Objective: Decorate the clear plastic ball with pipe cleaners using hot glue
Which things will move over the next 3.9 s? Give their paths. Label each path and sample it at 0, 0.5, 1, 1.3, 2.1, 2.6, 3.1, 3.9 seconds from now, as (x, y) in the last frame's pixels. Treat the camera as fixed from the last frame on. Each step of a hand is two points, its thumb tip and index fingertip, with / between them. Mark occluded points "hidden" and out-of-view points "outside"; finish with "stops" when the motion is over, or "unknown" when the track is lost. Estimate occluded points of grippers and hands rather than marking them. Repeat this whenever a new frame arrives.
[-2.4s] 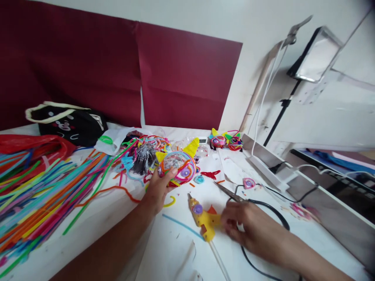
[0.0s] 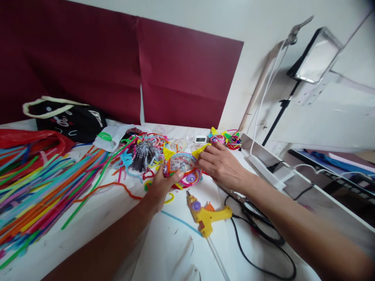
right hand: (196, 165)/(200, 168) (196, 164)/(199, 167) (198, 166)/(197, 169) (199, 166)/(196, 169) (191, 166)/(198, 170) (190, 164)/(197, 167) (190, 164)/(194, 166) (234, 235)/(229, 232)

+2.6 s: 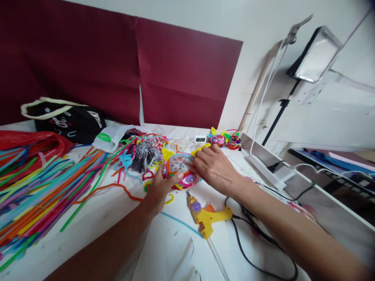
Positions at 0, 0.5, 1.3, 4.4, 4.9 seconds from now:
left hand: (184, 173)/(175, 161) (182, 171)/(173, 160) (179, 168)/(179, 162) (177, 183)/(173, 164) (177, 183)/(173, 163)
right hand: (190, 164)/(197, 168) (190, 165)/(193, 166) (235, 236)/(229, 233) unknown

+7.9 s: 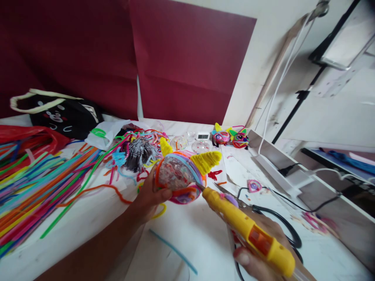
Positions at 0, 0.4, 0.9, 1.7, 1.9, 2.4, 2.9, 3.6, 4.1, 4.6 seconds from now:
decorated plastic ball with yellow ears: (179, 176) (176, 173) (170, 168) (173, 170) (174, 170) (172, 169) (170, 170) (169, 170) (173, 174) (174, 174)
yellow hot glue gun: hidden (252, 232) (208, 230) (204, 232) stops
left hand: (171, 191)/(168, 161) (169, 183)/(169, 158) (165, 174)/(165, 159) (174, 182)/(163, 158) (174, 184)/(161, 159) (174, 186)/(156, 157) (174, 187)/(154, 157) (172, 185)/(156, 160) (172, 192)/(160, 164) (174, 190)/(162, 168)

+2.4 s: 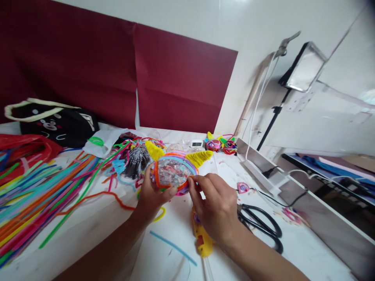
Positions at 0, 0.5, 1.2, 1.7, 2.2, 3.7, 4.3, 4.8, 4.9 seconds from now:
left hand: (176, 187)/(158, 163) (176, 188)/(156, 163) (175, 186)/(158, 165) (175, 191)/(163, 169) (178, 189)/(165, 172) (174, 180)/(169, 169) (169, 174)/(168, 170) unknown
right hand: (193, 181)/(191, 183) (194, 182)/(190, 184) (193, 188)/(187, 180) (197, 195)/(192, 183) (194, 196)/(191, 183) (191, 182)/(191, 176) (191, 180)/(190, 174) stops

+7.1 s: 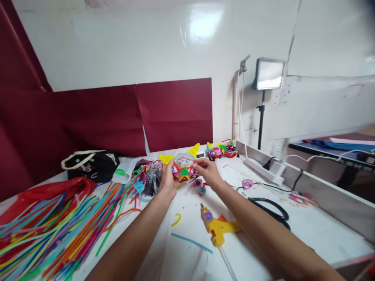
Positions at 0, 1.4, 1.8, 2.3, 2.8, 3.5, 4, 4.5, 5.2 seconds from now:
decorated plastic ball with yellow ears: (183, 166) (184, 147) (182, 144) (181, 140) (182, 138) (181, 139) (179, 140) stops
left hand: (173, 161)/(174, 161) (183, 150)/(173, 148) (183, 148)/(172, 146) (181, 147)/(170, 143) (180, 148)/(171, 141) (179, 147)/(171, 140) (186, 148)/(173, 140) (184, 148)/(169, 140) (181, 148)/(171, 140)
right hand: (192, 164)/(193, 164) (193, 144)/(195, 144) (195, 142)/(196, 139) (195, 140)/(197, 136) (197, 140)/(198, 135) (195, 140)/(197, 136) (193, 143)/(194, 138) (190, 145)/(190, 139) (189, 147)/(193, 136)

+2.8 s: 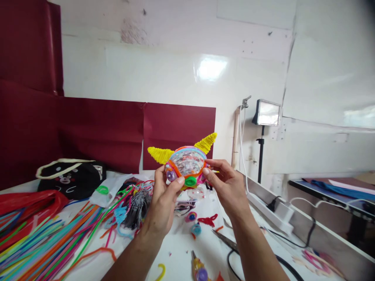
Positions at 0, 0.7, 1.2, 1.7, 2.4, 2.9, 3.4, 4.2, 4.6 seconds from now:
decorated plastic ball with yellow ears: (187, 165) (186, 165) (183, 167) (180, 167) (180, 168) (181, 167) (182, 169) (180, 171) (180, 181)
left hand: (184, 177)/(174, 165) (182, 175)/(174, 165) (190, 178)/(176, 164) (189, 177)/(172, 164) (184, 176)/(173, 164) (186, 178)/(175, 166) (183, 175)/(175, 167) (180, 174)/(172, 169) (184, 184)/(172, 178)
right hand: (203, 169)/(204, 163) (202, 169)/(204, 164) (199, 172)/(200, 166) (196, 174)/(196, 168) (194, 176)/(200, 165) (194, 177)/(198, 166) (195, 177)/(199, 168) (202, 182)/(203, 174) (202, 199)/(207, 184)

